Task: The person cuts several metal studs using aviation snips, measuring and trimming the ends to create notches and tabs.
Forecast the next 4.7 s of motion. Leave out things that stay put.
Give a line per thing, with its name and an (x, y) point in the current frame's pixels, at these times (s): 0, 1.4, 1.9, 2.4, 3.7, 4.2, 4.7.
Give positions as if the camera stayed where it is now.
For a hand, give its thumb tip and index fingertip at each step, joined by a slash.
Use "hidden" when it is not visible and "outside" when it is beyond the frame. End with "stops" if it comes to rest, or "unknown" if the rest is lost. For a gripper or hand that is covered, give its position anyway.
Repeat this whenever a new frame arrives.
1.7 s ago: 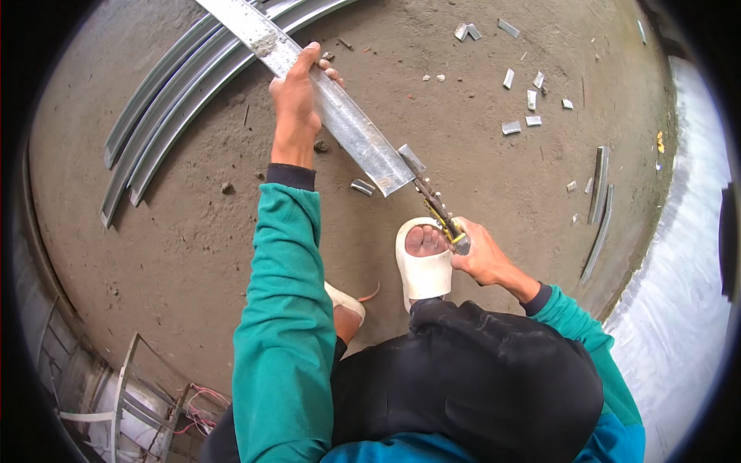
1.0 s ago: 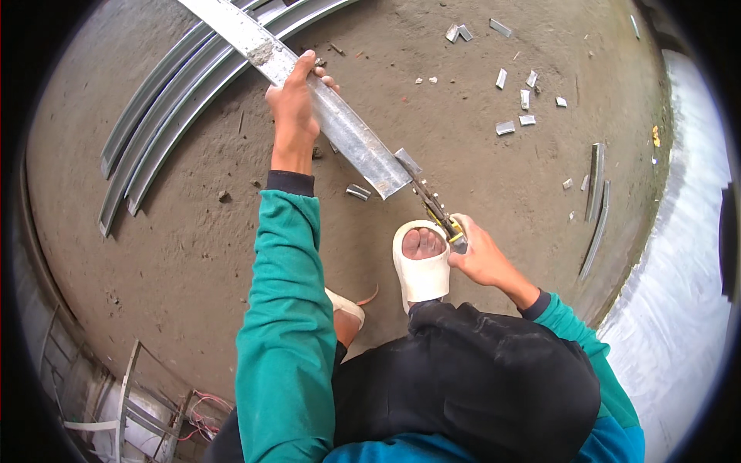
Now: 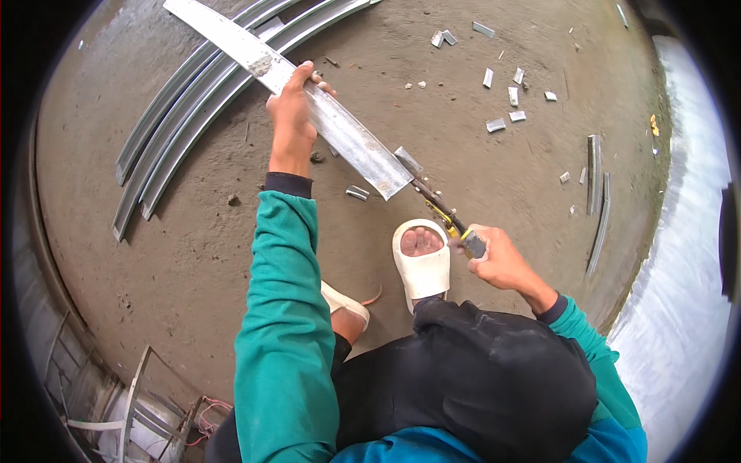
yellow-handled aviation snips: (443, 213) (439, 238) (449, 228) (456, 237) (443, 230) (441, 228) (439, 226)
left hand: (313, 63)/(308, 71) (309, 77)/(307, 84) (302, 73)/(297, 82) (291, 68)/(283, 79) (303, 72)/(299, 82) stops
right hand: (477, 263)/(458, 248) (466, 296)/(439, 236) (477, 300)/(458, 241) (475, 298)/(459, 246) (469, 292)/(454, 238) (467, 289)/(456, 242) (454, 278)/(454, 240)

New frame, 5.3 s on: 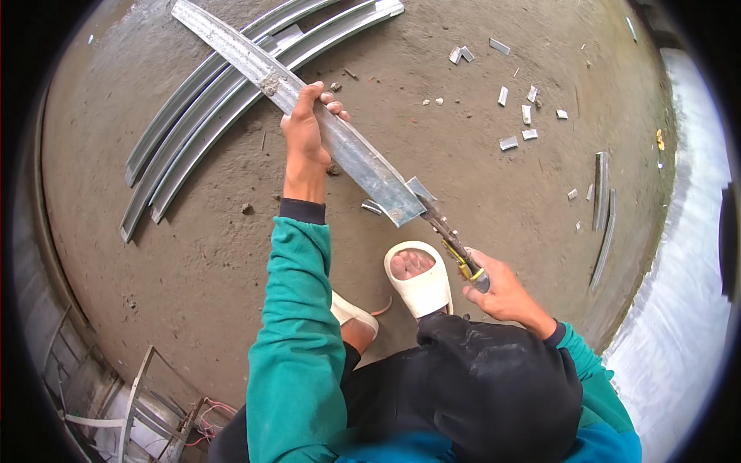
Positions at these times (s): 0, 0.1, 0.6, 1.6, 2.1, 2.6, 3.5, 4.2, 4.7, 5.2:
galvanized metal stud: (286, 93) (287, 93) (294, 59) (239, 29) (237, 28) (203, 30) (222, 9) (277, 79) (206, 132) (327, 169)
yellow-handled aviation snips: (452, 241) (452, 243) (467, 232) hidden hidden (526, 272) stops
left hand: (322, 82)/(316, 92) (322, 83)/(317, 93) (333, 79)/(337, 85) (310, 14)/(311, 21) (309, 0)/(310, 10) outside outside (330, 67)/(332, 73) (307, 103)/(302, 103) (350, 159)/(358, 122)
right hand: (465, 285)/(463, 253) (464, 286)/(462, 255) (460, 271)/(457, 245) (485, 82)/(501, 59) (446, 59)/(463, 45) (480, 44)/(491, 32) (489, 137)/(488, 135) (445, 191)/(448, 184) (464, 192)/(459, 198) (442, 121)/(434, 113)

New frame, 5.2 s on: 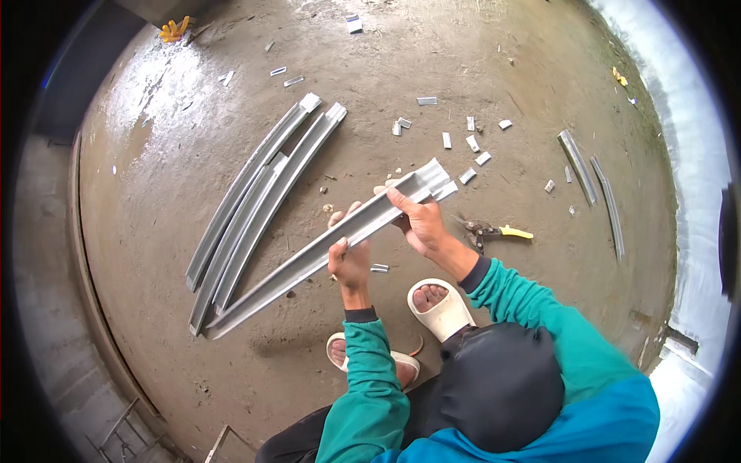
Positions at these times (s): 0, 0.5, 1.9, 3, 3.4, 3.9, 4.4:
galvanized metal stud: (324, 252) (378, 221) (389, 210) (398, 238) (276, 213) (277, 191) (273, 204)
yellow-handled aviation snips: (486, 231) (486, 231) (486, 231) (504, 260) (513, 248) (462, 269) (451, 262)
left hand: (336, 242)/(337, 215) (391, 227)/(381, 193) (394, 216)/(380, 200) (398, 258)/(390, 227) (357, 214)/(367, 177) (318, 207)/(330, 188) (324, 217)/(328, 205)
right hand: (386, 194)/(382, 189) (401, 216)/(400, 201) (445, 185)/(451, 198) (515, 279)/(510, 257) (526, 289)/(507, 267) (513, 310)/(477, 280) (511, 300)/(465, 265)

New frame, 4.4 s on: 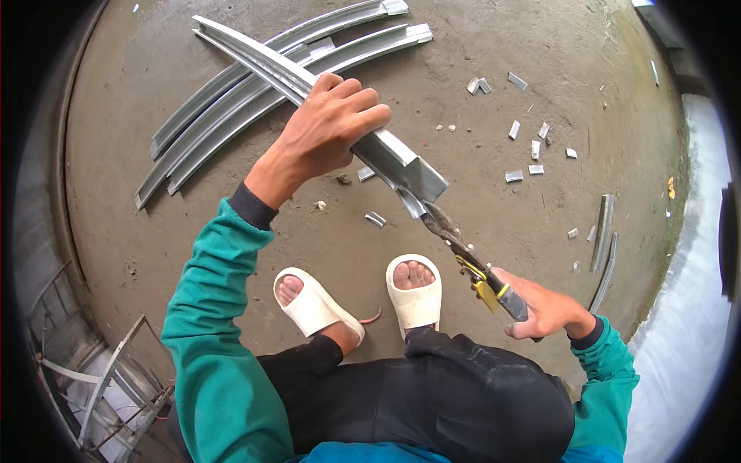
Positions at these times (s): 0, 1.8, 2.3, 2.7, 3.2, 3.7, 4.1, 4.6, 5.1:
galvanized metal stud: (301, 88) (324, 99) (328, 99) (305, 82) (304, 88) (307, 101) (324, 94) (299, 76) (292, 75)
yellow-handled aviation snips: (470, 260) (469, 232) (468, 227) (466, 229) (473, 228) (465, 231) (488, 236) (507, 261) (498, 260)
left hand: (354, 134)/(372, 123) (381, 132)/(392, 126) (381, 132)/(395, 127) (355, 114)/(367, 105) (359, 120)/(368, 109) (361, 138)/(368, 125) (375, 127)/(386, 114) (371, 98)/(364, 100) (364, 99)/(357, 101)
right hand: (511, 334)/(481, 271) (485, 280)/(471, 250) (482, 266)/(481, 246) (479, 271)/(478, 255) (494, 281)/(474, 237) (489, 271)/(478, 245) (506, 290)/(488, 248) (511, 295)/(528, 260) (504, 294)/(520, 259)

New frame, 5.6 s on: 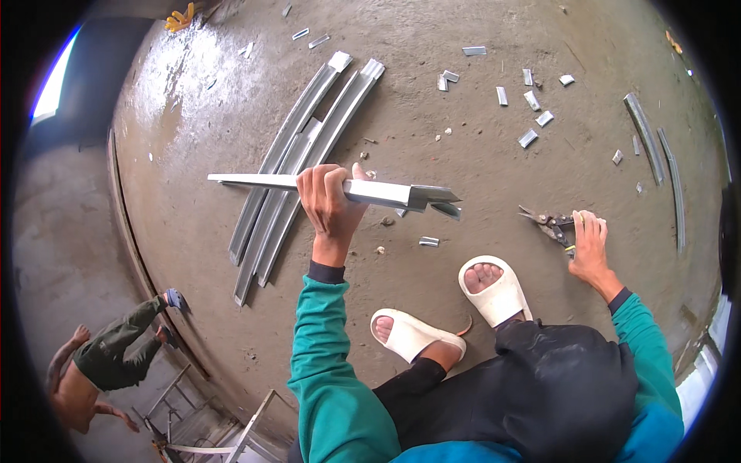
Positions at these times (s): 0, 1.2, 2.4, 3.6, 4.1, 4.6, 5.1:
galvanized metal stud: (289, 183) (310, 192) (322, 188) (344, 211) (345, 210) (355, 205) (360, 199)
yellow-handled aviation snips: (553, 226) (543, 265) (564, 264) (550, 275) (548, 277) (550, 262) (551, 253)
left hand: (358, 167)/(346, 179) (384, 195)/(366, 190) (389, 216)/(399, 179) (400, 236)/(411, 216) (403, 232)/(413, 213) (411, 234)/(420, 210) (417, 223)/(425, 204)
right hand: (578, 254)/(577, 214) (585, 305)/(548, 264) (599, 304)/(572, 260) (583, 308)/(555, 277) (585, 311)/(555, 275) (584, 303)/(565, 260) (582, 294)/(561, 253)

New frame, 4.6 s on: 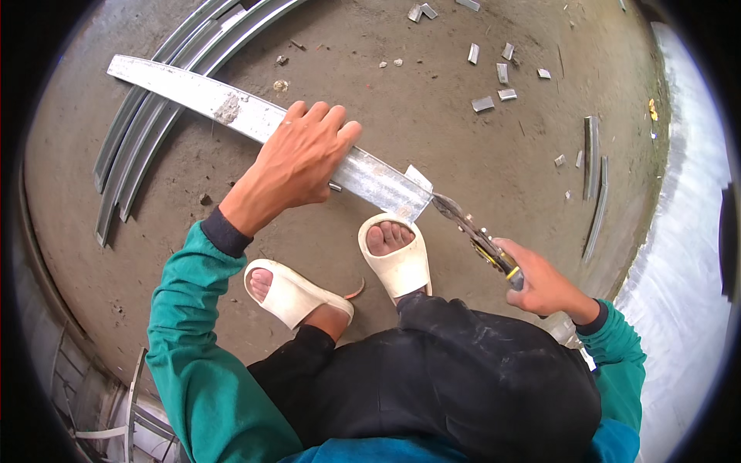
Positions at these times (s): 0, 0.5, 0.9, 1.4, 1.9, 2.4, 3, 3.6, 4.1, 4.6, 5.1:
galvanized metal stud: (252, 117) (261, 112) (261, 108) (263, 109) (263, 112) (262, 111) (265, 109) (269, 104) stops
yellow-handled aviation snips: (480, 240) (482, 231) (489, 225) (485, 227) (478, 217) (476, 220) (480, 217) (484, 217) (490, 223) (486, 218) (484, 219)
left hand: (316, 169)/(339, 140) (326, 156)/(345, 134) (333, 150)/(351, 128) (331, 156)/(349, 131) (331, 161)/(351, 134) (333, 162)/(352, 135) (339, 151)/(355, 138) (341, 151)/(359, 131) stops
right hand: (513, 293)/(497, 242) (512, 283)/(491, 233) (520, 279)/(503, 231) (519, 280)/(497, 233) (507, 267)/(487, 223) (505, 268)/(488, 235) (509, 267)/(486, 229) (514, 274)/(487, 221) (519, 276)/(498, 223) (515, 272)/(491, 217) (512, 268)/(490, 221)

